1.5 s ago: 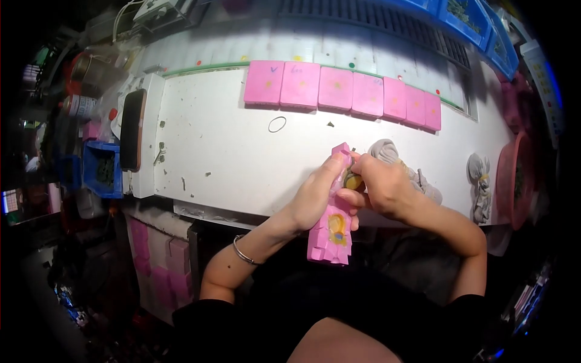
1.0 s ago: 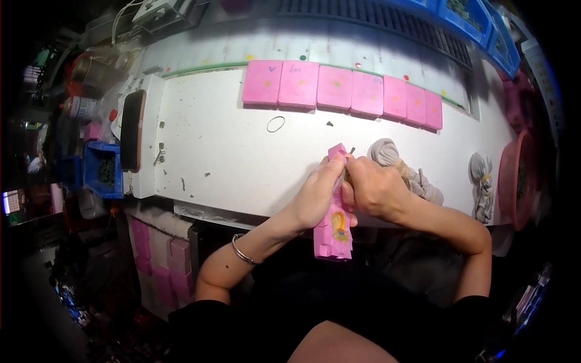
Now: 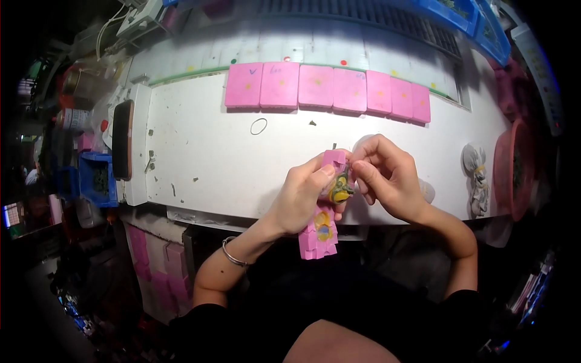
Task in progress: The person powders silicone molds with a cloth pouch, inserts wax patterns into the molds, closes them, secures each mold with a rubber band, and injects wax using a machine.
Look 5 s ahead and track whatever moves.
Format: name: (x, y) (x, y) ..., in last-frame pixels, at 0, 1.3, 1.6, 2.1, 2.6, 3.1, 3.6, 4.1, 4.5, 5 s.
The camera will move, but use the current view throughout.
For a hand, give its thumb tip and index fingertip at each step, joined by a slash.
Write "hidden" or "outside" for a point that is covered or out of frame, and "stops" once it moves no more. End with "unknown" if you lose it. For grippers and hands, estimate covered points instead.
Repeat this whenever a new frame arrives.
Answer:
pink silicone mold: (324, 207) (299, 161) (285, 160) (285, 160) (285, 160) (285, 160) (292, 170) (288, 166) (267, 169) (303, 170)
green wax ring pattern: (342, 184) (360, 156) (338, 172) (340, 184) (333, 181) (439, 66) hidden hidden hidden hidden
grey cloth powder pouch: (390, 166) (390, 166) (390, 166) (390, 166) (390, 166) (390, 166) (390, 166) (390, 166) (390, 166) (314, 155)
left hand: (330, 164)/(349, 171) (308, 157)/(305, 140) (343, 186)/(342, 152) (345, 198)/(344, 154) (335, 191)/(334, 158) (335, 177)/(336, 126) (287, 192)/(292, 147) (267, 157)/(293, 137) (222, 133)/(269, 139) (268, 124)/(308, 142)
right hand: (355, 167)/(350, 159) (375, 163)/(383, 158) (349, 182)/(361, 171) (360, 191)/(363, 185) (351, 173)/(346, 192) (450, 70)/(448, 77) outside (328, 208)/(309, 176) (363, 189)/(345, 155) (342, 171)/(309, 145)

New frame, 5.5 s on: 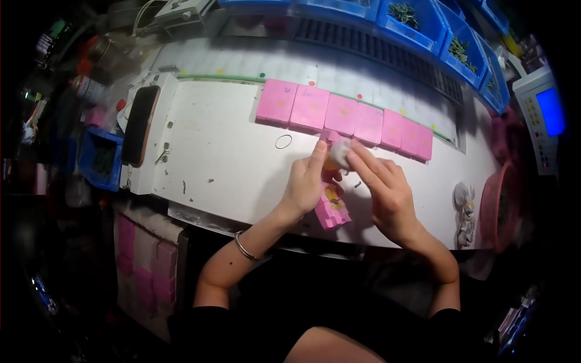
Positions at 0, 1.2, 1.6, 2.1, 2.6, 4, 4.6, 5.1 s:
pink silicone mold: (331, 184) (336, 170) (354, 173) (340, 178) (341, 177) (352, 183) (357, 172) (327, 177)
grey cloth powder pouch: (352, 162) (381, 167) (422, 182) (422, 182) (392, 158) (376, 174) (386, 187) (386, 187)
left hand: (318, 141)/(343, 167) (331, 138)/(342, 145) (376, 196)/(355, 140) (326, 134)/(354, 156) (331, 133)/(354, 160) (337, 133)/(358, 152) (341, 153)/(354, 163) (334, 200)/(336, 150)
right hand: (366, 190)/(347, 159) (375, 190)/(360, 171) (369, 176)/(361, 169) (345, 236)/(344, 218) (396, 186)/(389, 155) (364, 194)/(354, 170) (365, 195)/(380, 170) (331, 196)/(335, 159)

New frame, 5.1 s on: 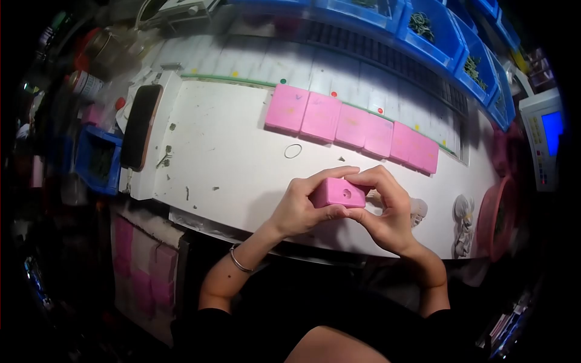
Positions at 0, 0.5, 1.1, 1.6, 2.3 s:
pink silicone mold: (340, 193) (247, 186) (285, 198) (314, 197) (324, 215)
thin dark rubber band: (292, 151) (286, 153) (312, 173) (355, 163) (336, 212)
left hand: (348, 220)/(348, 165) (243, 182)/(256, 160) (296, 216)/(298, 174) (324, 223)/(326, 185) (329, 239)/(318, 221)
right hand: (343, 213)/(350, 177) (286, 153)/(290, 149) (316, 168)/(313, 165) (351, 173)/(354, 161) (333, 220)/(329, 195)

